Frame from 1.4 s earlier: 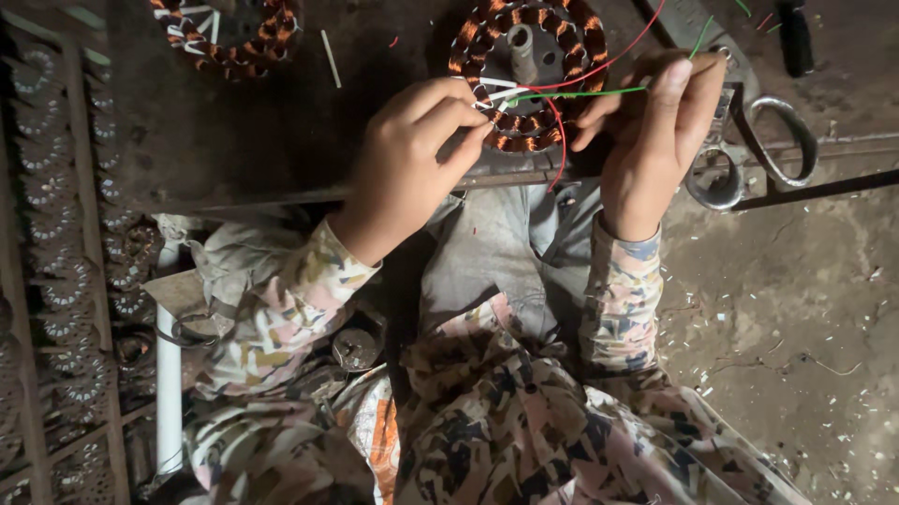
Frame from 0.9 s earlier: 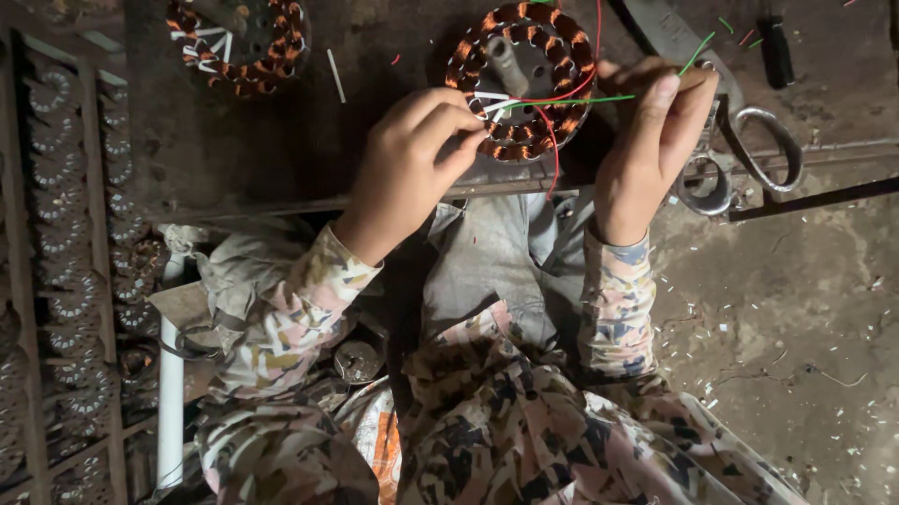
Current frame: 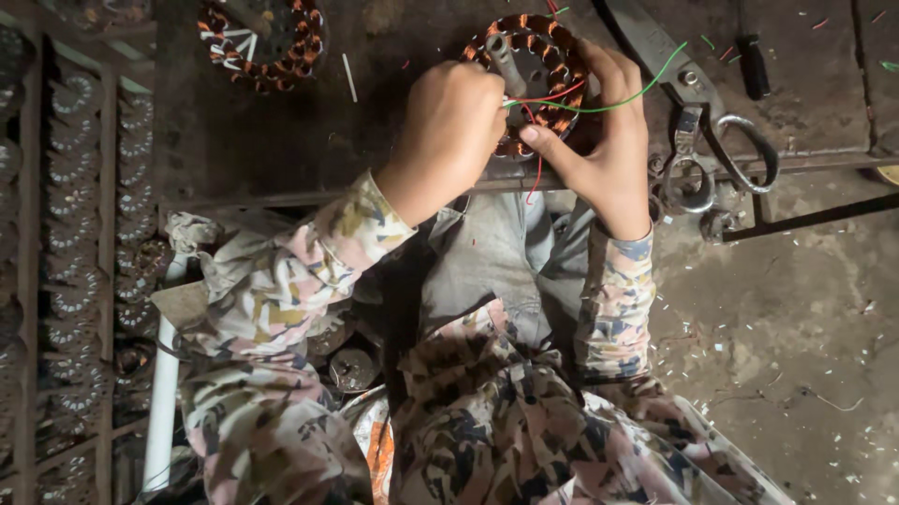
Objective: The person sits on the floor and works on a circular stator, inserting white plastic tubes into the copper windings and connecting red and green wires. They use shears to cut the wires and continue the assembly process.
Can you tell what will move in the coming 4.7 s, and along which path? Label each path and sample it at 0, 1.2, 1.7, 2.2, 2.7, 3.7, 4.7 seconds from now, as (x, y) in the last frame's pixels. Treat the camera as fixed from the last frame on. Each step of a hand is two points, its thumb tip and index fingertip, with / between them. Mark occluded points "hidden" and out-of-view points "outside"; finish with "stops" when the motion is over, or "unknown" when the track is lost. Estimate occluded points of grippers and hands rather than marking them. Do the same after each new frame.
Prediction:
red and green lead wires: (583, 104) (583, 104) (583, 104) (583, 104) (571, 99) (504, 106) (537, 20)
left hand: (500, 113)/(488, 112) (472, 122)/(465, 112) (498, 114)/(489, 106) (506, 110)/(495, 104) (508, 101)/(504, 88) (515, 104)/(522, 68) (558, 24)/(549, 1)
right hand: (523, 131)/(588, 53) (534, 128)/(581, 58) (534, 133)/(585, 60) (550, 112)/(590, 58) (576, 93)/(586, 95) (558, 122)/(550, 94) (511, 79)/(533, 55)

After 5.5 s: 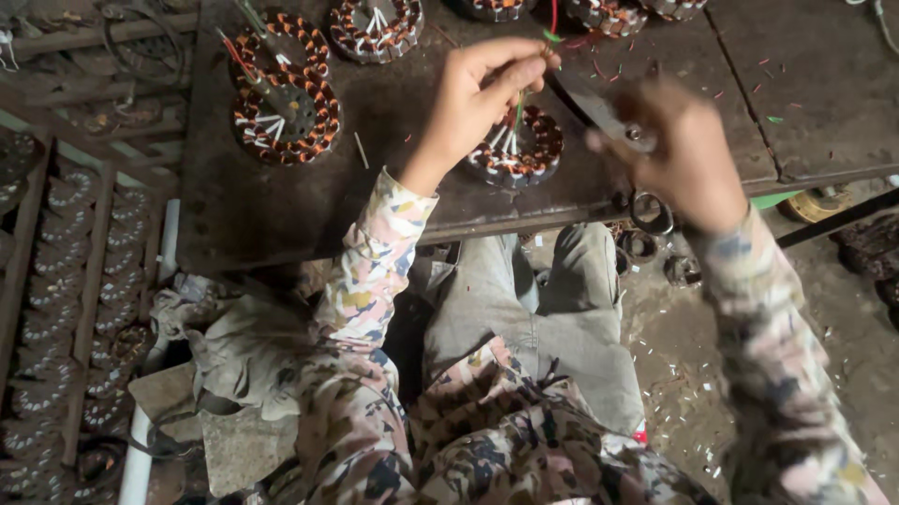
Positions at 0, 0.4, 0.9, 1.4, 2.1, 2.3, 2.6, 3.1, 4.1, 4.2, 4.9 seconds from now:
large metal shears: (629, 137) (651, 156) (675, 165) (660, 51) (630, 124) (668, 74) (698, 56) (652, 64) (647, 84) (650, 83) (680, 92)
red and green lead wires: (531, 77) (538, 55) (537, 55) (529, 78) (530, 71) (520, 105) (520, 102) (570, 37) (569, 43) (573, 42) (552, 65)
left hand: (537, 68)/(549, 58) (553, 16)/outside outside (557, 29)/(558, 7) (539, 33)/(544, 15) (531, 36)/(529, 4) (535, 42)/(541, 33) (549, 61)/(558, 51) (557, 75)/(562, 65) (555, 80)/(561, 66) (545, 78)/(545, 59)
right hand: (607, 136)/(619, 106) (659, 227)/(684, 194) (662, 222)/(671, 233) (641, 162)/(697, 82) (697, 160)/(700, 128) (687, 122)/(709, 91) (729, 124)/(751, 74) (703, 132)/(724, 74) (697, 150)/(723, 83) (697, 151)/(719, 85) (717, 162)/(766, 88)

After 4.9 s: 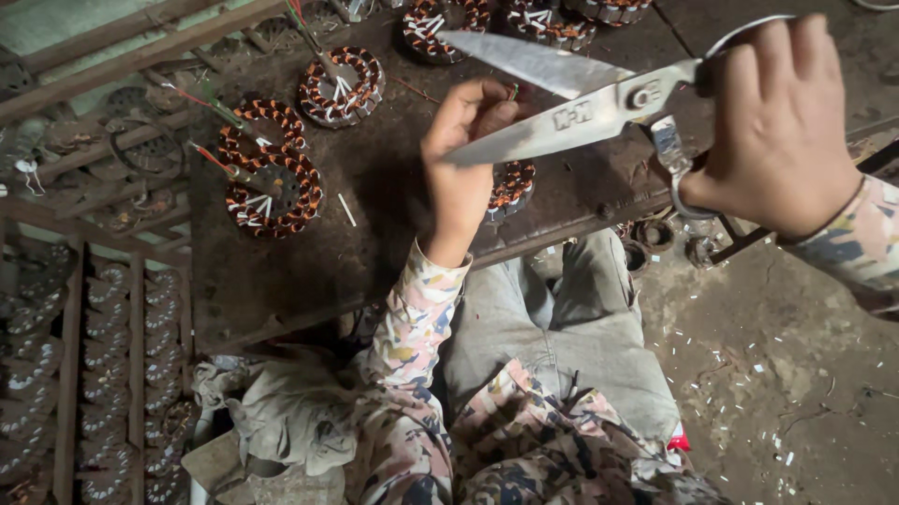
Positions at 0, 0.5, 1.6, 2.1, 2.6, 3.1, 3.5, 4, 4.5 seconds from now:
large metal shears: (642, 98) (599, 89) (632, 132) (594, 137) (609, 197) stops
red and green lead wires: (511, 98) (510, 87) (501, 102) (518, 110) (515, 121) (529, 131) (531, 139) (536, 151) (540, 182)
left hand: (509, 109)/(505, 91) (498, 110)/(499, 95) (500, 114)/(505, 91) (510, 120)/(516, 103) (512, 127)/(519, 109) (528, 145)/(534, 143) (529, 144)/(533, 135) (534, 167)/(537, 163) (556, 219)/(576, 191)
right hand: (698, 156)/(727, 79) (669, 142)/(687, 71) (666, 164)/(648, 148) (609, 190)/(637, 171) (556, 117)/(545, 96) (558, 129)/(558, 114) (581, 86)/(576, 85) (606, 170)/(556, 142) (598, 204)/(589, 218)

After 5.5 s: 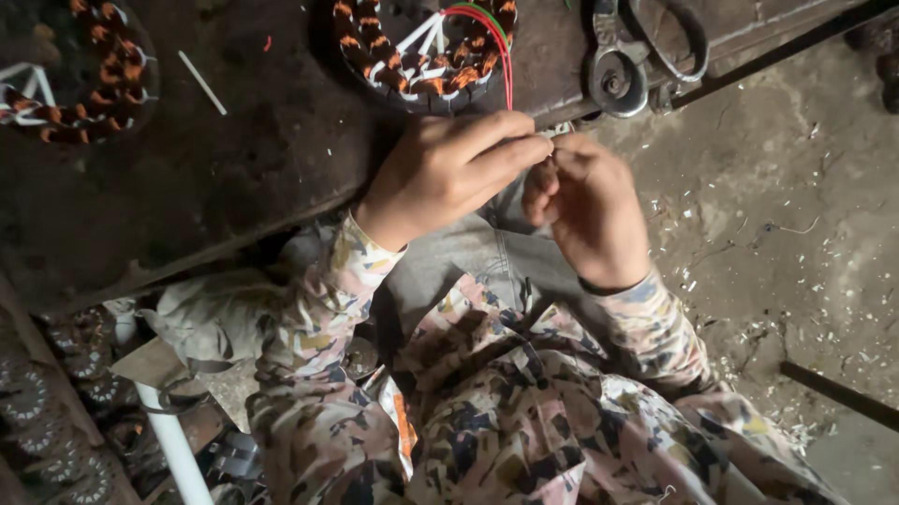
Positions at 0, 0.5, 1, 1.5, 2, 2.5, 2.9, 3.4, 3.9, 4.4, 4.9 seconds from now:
red and green lead wires: (507, 73) (501, 68) (492, 81) (490, 100) (482, 89) (480, 88) (471, 83) (487, 56) (462, 27) stops
left hand: (524, 157)/(539, 139) (526, 158)/(538, 137) (517, 171)/(527, 148) (516, 183)/(524, 159) (506, 168)/(517, 146) (499, 173)/(510, 150) (491, 172)/(500, 155) (436, 154)/(436, 124) outside outside outside
right hand: (548, 178)/(556, 159) (550, 165)/(572, 153) (550, 186)/(555, 169) (552, 191)/(550, 189) (545, 179)/(552, 162) (543, 174)/(529, 184) (534, 182)/(543, 159) (559, 135)/(554, 142) unknown

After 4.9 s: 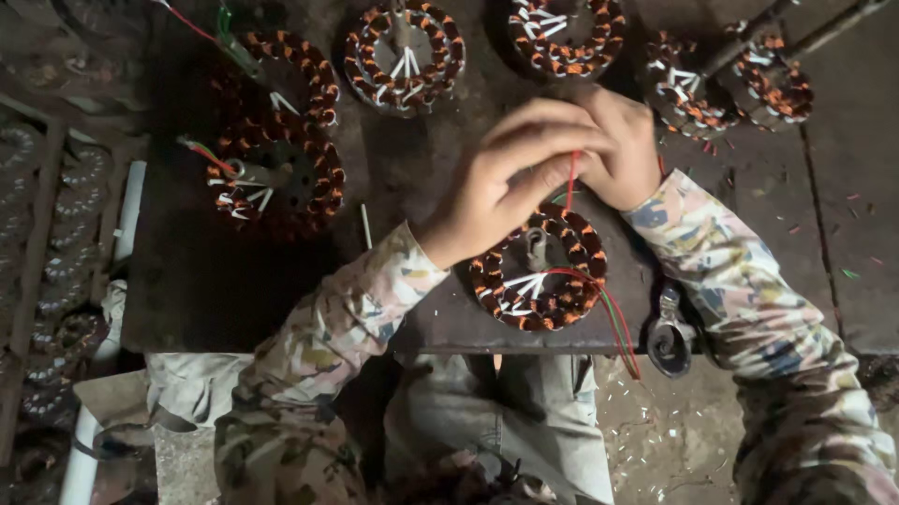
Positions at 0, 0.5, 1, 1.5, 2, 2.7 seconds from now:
single red wire piece: (573, 174) (585, 209) (580, 222) (585, 223) (586, 223) (576, 201)
left hand: (578, 170)/(596, 148) (583, 269)/(633, 259) (609, 282)/(655, 248) (607, 285)/(604, 257) (591, 252)/(616, 246) (534, 247)/(544, 223)
right hand: (555, 148)/(562, 95) (559, 174)/(559, 152) (561, 197)/(569, 177) (557, 198)/(565, 163) (562, 211)/(570, 166) (601, 167)/(594, 148)

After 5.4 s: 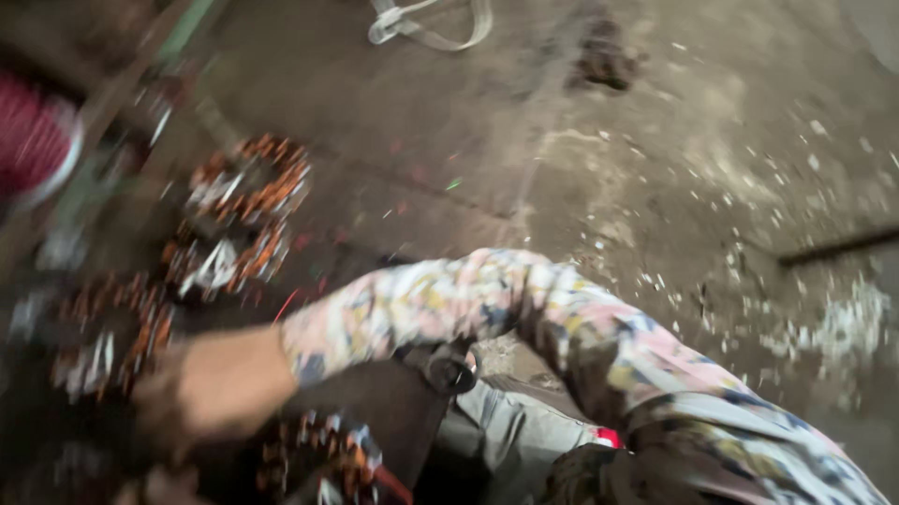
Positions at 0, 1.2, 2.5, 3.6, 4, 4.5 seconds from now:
single red wire piece: hidden (139, 433) (132, 448) (265, 359) (185, 412) (211, 381)
right hand: (199, 462)/(180, 448) (164, 411)/(139, 418) (164, 410)/(137, 420) (235, 322)/(201, 340) (216, 390)/(169, 421) (227, 361)/(215, 363)

